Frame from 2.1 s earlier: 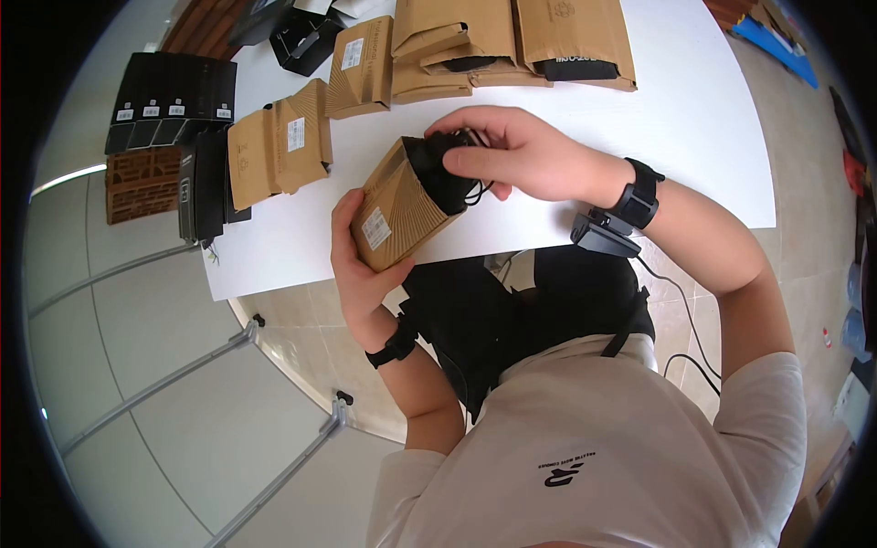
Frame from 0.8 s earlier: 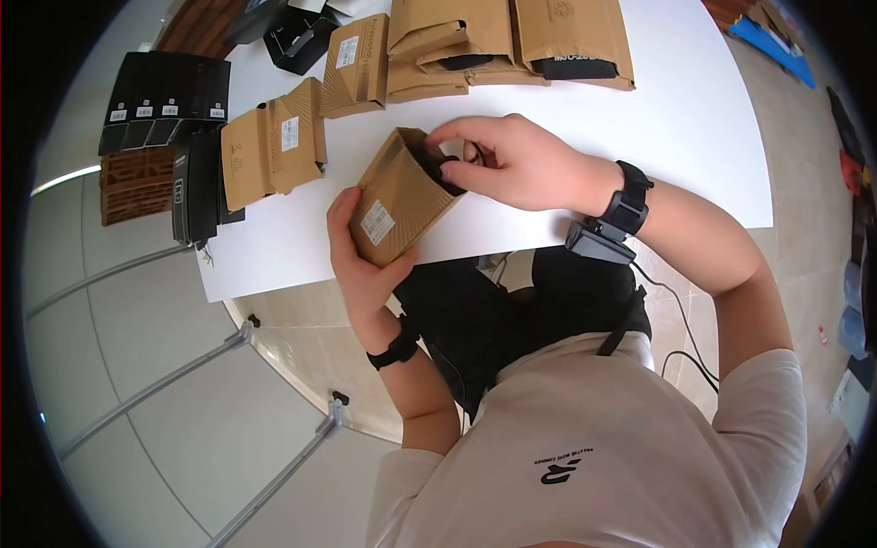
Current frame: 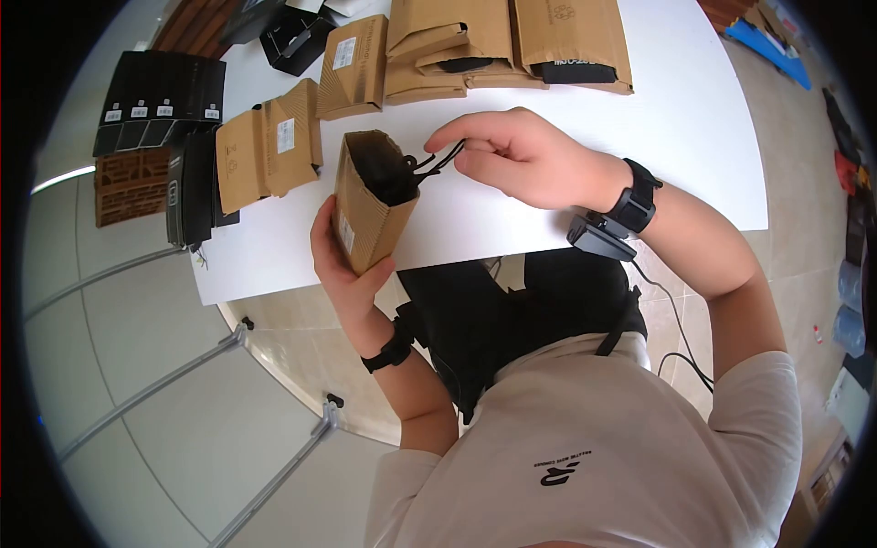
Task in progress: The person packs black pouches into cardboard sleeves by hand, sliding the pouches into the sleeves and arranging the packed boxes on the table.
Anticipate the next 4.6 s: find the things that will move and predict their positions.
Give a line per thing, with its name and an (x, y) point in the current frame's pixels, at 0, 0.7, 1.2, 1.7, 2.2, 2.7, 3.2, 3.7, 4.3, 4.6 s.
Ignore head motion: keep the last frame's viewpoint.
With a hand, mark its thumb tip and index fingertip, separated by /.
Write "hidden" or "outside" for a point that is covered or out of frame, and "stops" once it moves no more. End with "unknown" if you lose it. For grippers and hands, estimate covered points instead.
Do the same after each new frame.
striped cardboard sleeve with white label: (371, 204) (382, 207) (399, 220) (405, 222) (398, 222) (303, 203) (340, 56) stops
black drawstring pouch: (385, 169) (403, 176) (441, 203) (448, 207) (433, 198) (272, 163) hidden hidden hidden hidden
plain brown cardboard sleeve: (428, 22) (428, 22) (428, 22) (428, 22) (428, 22) (428, 22) (428, 22) outside (381, 52) (390, 198)
left hand: (390, 255)/(327, 198) (394, 261)/(333, 196) (402, 280)/(362, 200) (403, 282)/(369, 201) (400, 281)/(365, 198) (339, 250)/(293, 203) (350, 78)/(295, 73) outside (417, 114)/(328, 45) (408, 250)/(344, 189)
right hand: (464, 166)/(433, 154) (468, 168)/(458, 160) (460, 157)/(432, 148) (455, 170)/(437, 165) (467, 176)/(433, 156) (480, 162)/(438, 127) (475, 165)/(442, 148) (475, 165)/(450, 165) (472, 154)/(449, 147) (469, 115)/(455, 105)

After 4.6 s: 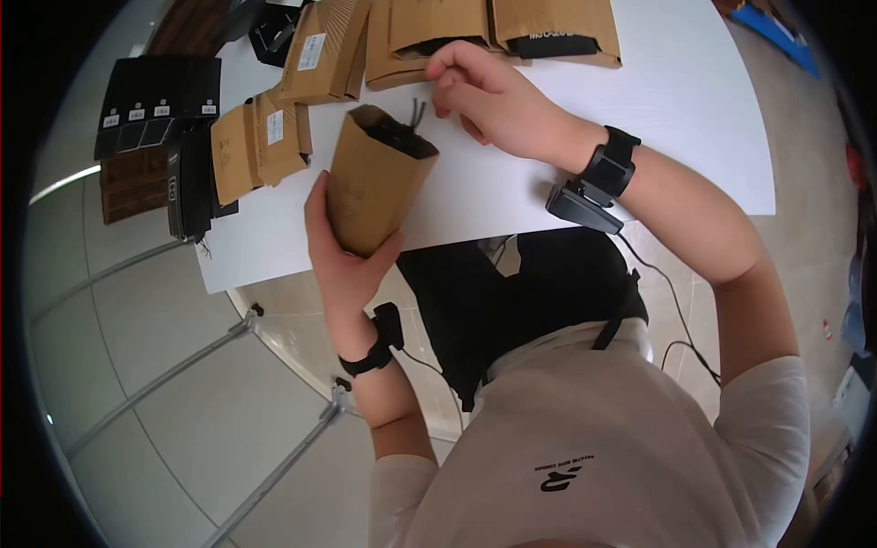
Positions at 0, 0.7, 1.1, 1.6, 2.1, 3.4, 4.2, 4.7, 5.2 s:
plain brown cardboard sleeve: (374, 182) (385, 192) (391, 193) (392, 187) (360, 201) (344, 207) (292, 210) (307, 201) (309, 207)
black drawstring pouch: (397, 136) (420, 148) (434, 157) (428, 130) (413, 153) (414, 150) (371, 122) (368, 123) (375, 142)
left hand: (389, 233)/(323, 176) (388, 243)/(325, 172) (384, 247)/(336, 174) (400, 251)/(336, 176) (317, 271)/(286, 197) (279, 250)/(286, 195) (256, 264)/(258, 216) (267, 249)/(275, 203) (268, 255)/(273, 208)
right hand: (440, 95)/(427, 87) (436, 176)/(413, 141) (448, 182)/(433, 151) (434, 150)/(426, 132) (429, 159)/(414, 139) (429, 178)/(400, 114) (423, 114)/(399, 87) (418, 125)/(396, 92) (423, 141)/(401, 113)

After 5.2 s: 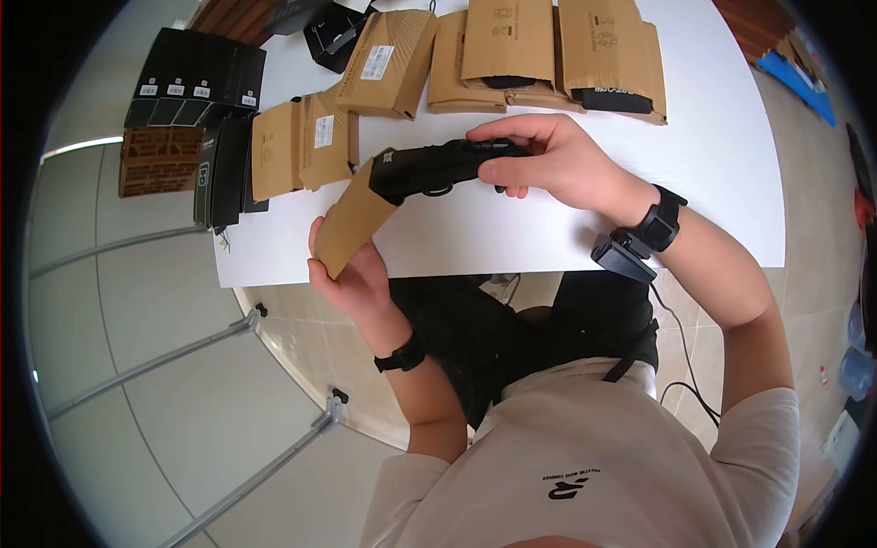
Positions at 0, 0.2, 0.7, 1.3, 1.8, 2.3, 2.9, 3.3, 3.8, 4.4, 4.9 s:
plain brown cardboard sleeve: (354, 219) (356, 216) (405, 221) (392, 225) (413, 218) (296, 186) (357, 55) (366, 46) (361, 43) (369, 39) (376, 33)
black drawstring pouch: (441, 167) (442, 165) (484, 185) (454, 202) (477, 189) (304, 112) hidden hidden hidden hidden hidden
left hand: (307, 261)/(318, 214) (307, 260)/(316, 215) (343, 256)/(348, 202) (328, 261)/(348, 202) (346, 258)/(371, 190) (271, 259)/(274, 202) (383, 92)/(315, 71) (388, 80)/(326, 55) (389, 81)/(337, 50) (388, 77)/(340, 38) (394, 74)/(364, 44)
right hand: (490, 175)/(469, 143) (493, 177)/(474, 144) (491, 213)/(464, 165) (485, 205)/(462, 187) (490, 195)/(474, 179) (491, 184)/(469, 159) (490, 191)/(472, 181) (488, 203)/(474, 192) (492, 193)/(481, 186) (484, 193)/(477, 192) (487, 183)/(481, 187)

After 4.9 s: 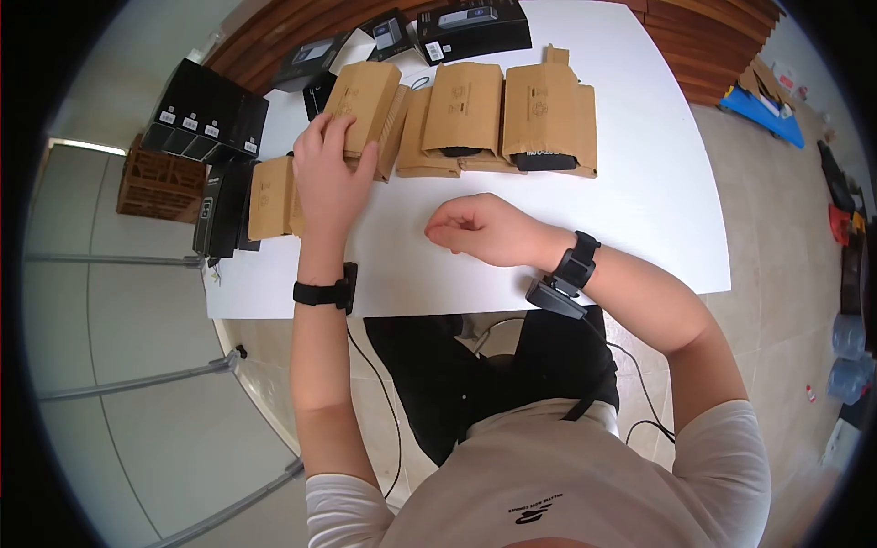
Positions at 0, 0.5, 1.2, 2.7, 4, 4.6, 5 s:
brown cardboard sleeve with flaps: (463, 108) (463, 108) (463, 108) (394, 190) (416, 236) (423, 239) (397, 255)
black padded pouch: (459, 151) (459, 151) hidden hidden hidden hidden (430, 229)
left hand: (370, 145)/(349, 118) (372, 151)/(352, 114) (472, 122)/(441, 72) (404, 241)/(364, 179) (420, 276)/(365, 209) (425, 283)/(375, 217) (399, 295)/(358, 236)
right hand: (437, 236)/(434, 240) (436, 237)/(433, 241) (436, 237)/(433, 241) (445, 240)/(440, 235) (449, 236)/(431, 211) (444, 241)/(435, 212) (443, 236)/(441, 210)

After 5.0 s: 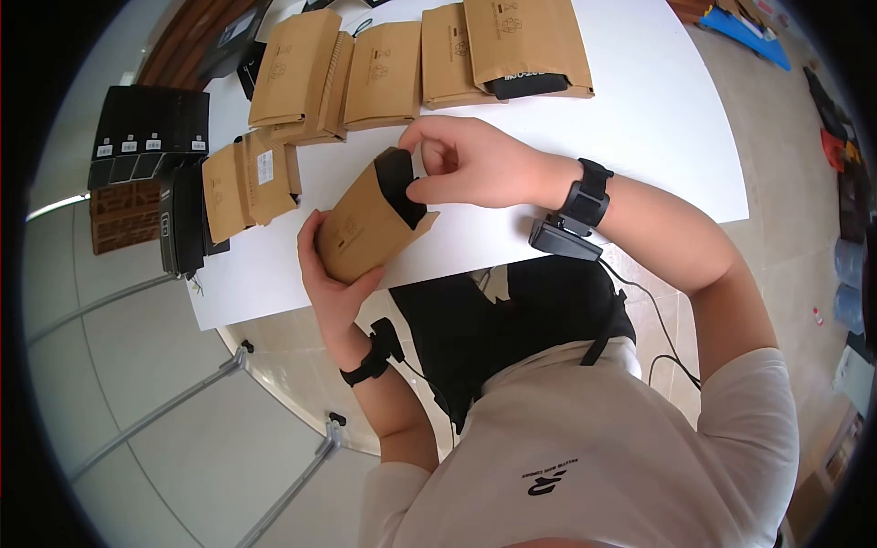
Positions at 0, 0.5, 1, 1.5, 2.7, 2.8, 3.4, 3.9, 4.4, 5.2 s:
brown cardboard sleeve with flaps: (370, 222) (367, 221) (358, 212) (352, 212) (345, 222) (357, 224) (352, 221) (361, 219) (366, 216) (375, 216)
black padded pouch: (400, 185) (407, 173) (401, 164) (398, 158) (392, 165) (401, 171) (381, 164) (383, 177) (392, 173) (403, 175)
left hand: (381, 267)/(321, 211) (380, 261)/(317, 216) (374, 252)/(314, 216) (368, 251)/(311, 214) (364, 267)/(306, 219) (371, 271)/(319, 218) (366, 264)/(311, 221) (374, 263)/(321, 217) (374, 259)/(321, 214) (381, 260)/(336, 211)
right hand: (417, 191)/(409, 160) (412, 179)/(399, 140) (416, 191)/(403, 143) (420, 196)/(392, 128) (426, 184)/(387, 126) (428, 193)/(383, 139) (415, 165)/(403, 140) (424, 198)/(399, 188) (420, 187)/(410, 176) (424, 178)/(404, 156)

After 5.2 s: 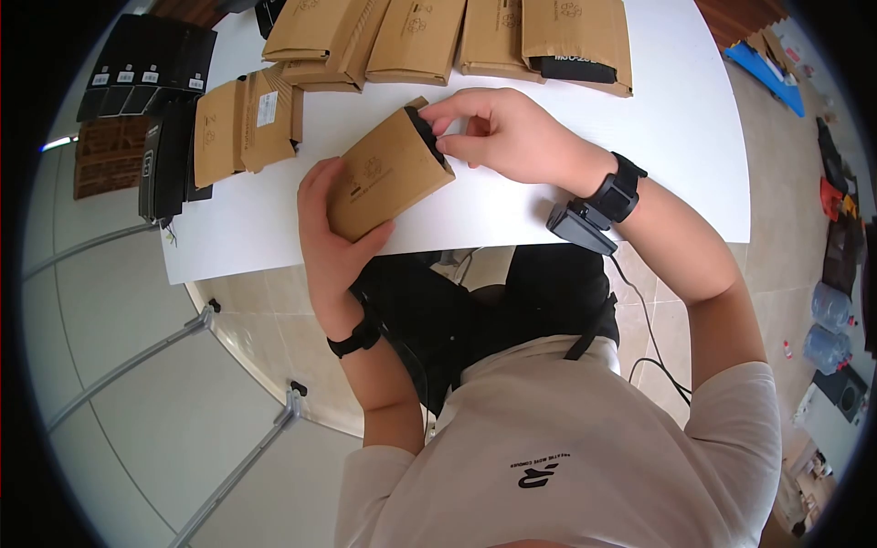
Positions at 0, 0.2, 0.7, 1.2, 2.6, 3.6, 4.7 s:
brown cardboard sleeve with flaps: (385, 174) (387, 177) (370, 178) (388, 175) (373, 176) (425, 27) (441, 9)
black padded pouch: (426, 134) (436, 155) (414, 145) (424, 130) (408, 148) hidden hidden
left hand: (384, 223)/(343, 162) (383, 228)/(346, 162) (372, 235)/(327, 166) (386, 225)/(348, 165) (374, 230)/(327, 165) (433, 83)/(375, 21) (467, 57)/(407, 6)
right hand: (449, 141)/(429, 115) (451, 148)/(422, 125) (439, 172)/(433, 142) (447, 158)/(434, 145) (447, 174)/(441, 168) (442, 165)/(454, 160) (447, 154)/(456, 150)

